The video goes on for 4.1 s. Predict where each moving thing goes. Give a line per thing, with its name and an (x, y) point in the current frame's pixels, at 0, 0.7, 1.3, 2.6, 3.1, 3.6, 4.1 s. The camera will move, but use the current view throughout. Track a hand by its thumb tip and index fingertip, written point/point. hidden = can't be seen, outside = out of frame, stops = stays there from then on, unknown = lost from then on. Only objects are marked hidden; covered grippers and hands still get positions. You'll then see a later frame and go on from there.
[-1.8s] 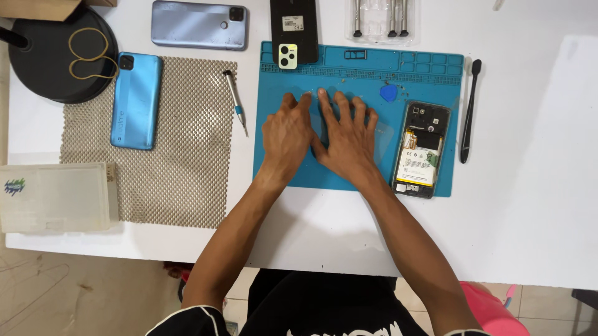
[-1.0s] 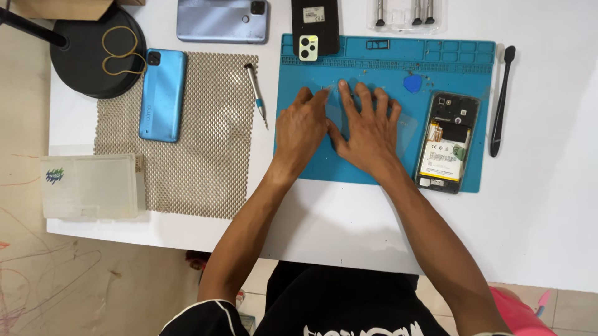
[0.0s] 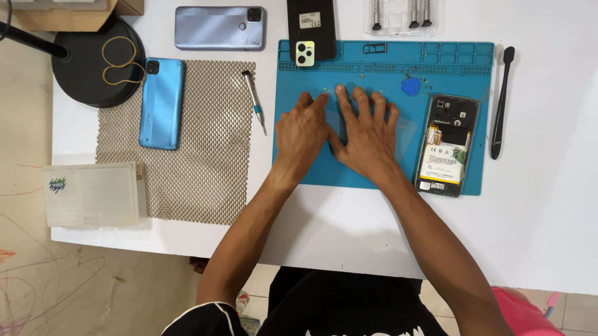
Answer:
left hand: (320, 114)/(322, 94) (320, 114)/(321, 94) (320, 104)/(322, 95) (318, 121)/(318, 103) (318, 121)/(318, 102) (317, 123)/(318, 103) (318, 122)/(319, 107)

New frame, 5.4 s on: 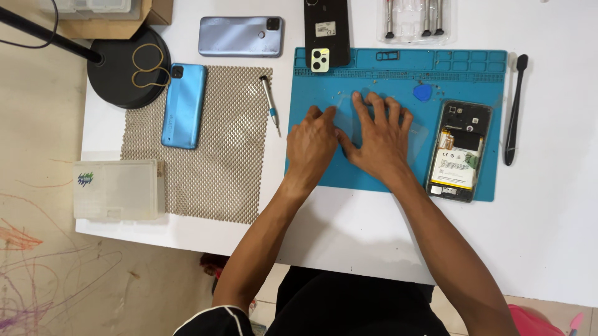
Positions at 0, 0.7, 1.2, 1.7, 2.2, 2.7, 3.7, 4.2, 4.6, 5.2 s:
clear plastic phone film: (381, 126) (380, 125) (376, 131) (375, 129) (377, 132) (376, 131) (375, 121) (384, 109) (389, 106) (386, 112)
left hand: (332, 126)/(331, 109) (333, 109)/(324, 97) (330, 106)/(333, 111) (337, 110)/(340, 117) (343, 100)/(340, 113) (343, 101)/(341, 105) (345, 103)/(350, 103) (335, 94)/(343, 101) (336, 99)/(346, 102) (331, 112)/(331, 116)
right hand: (338, 135)/(357, 97) (339, 137)/(356, 96) (354, 114)/(357, 110) (352, 113)/(355, 108) (353, 113)/(356, 108) (353, 114)/(357, 107) (402, 97)/(403, 89) (410, 96)/(406, 97) (413, 91)/(414, 87) (399, 91)/(445, 60)

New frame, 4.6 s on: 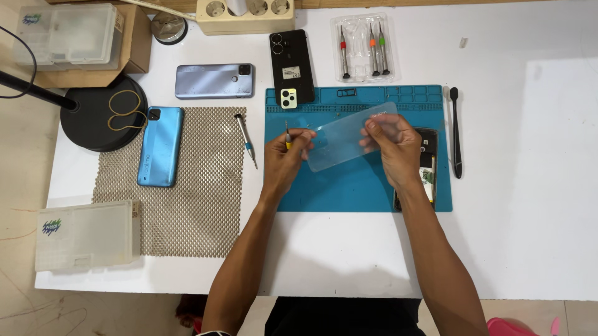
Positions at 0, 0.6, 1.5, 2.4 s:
left hand: (307, 134)/(315, 137) (303, 146)/(303, 151) (305, 157)/(309, 154) (305, 155)/(309, 153)
right hand: (370, 123)/(370, 120) (358, 124)/(390, 97) (321, 160)/(339, 122) (320, 161)/(338, 123)

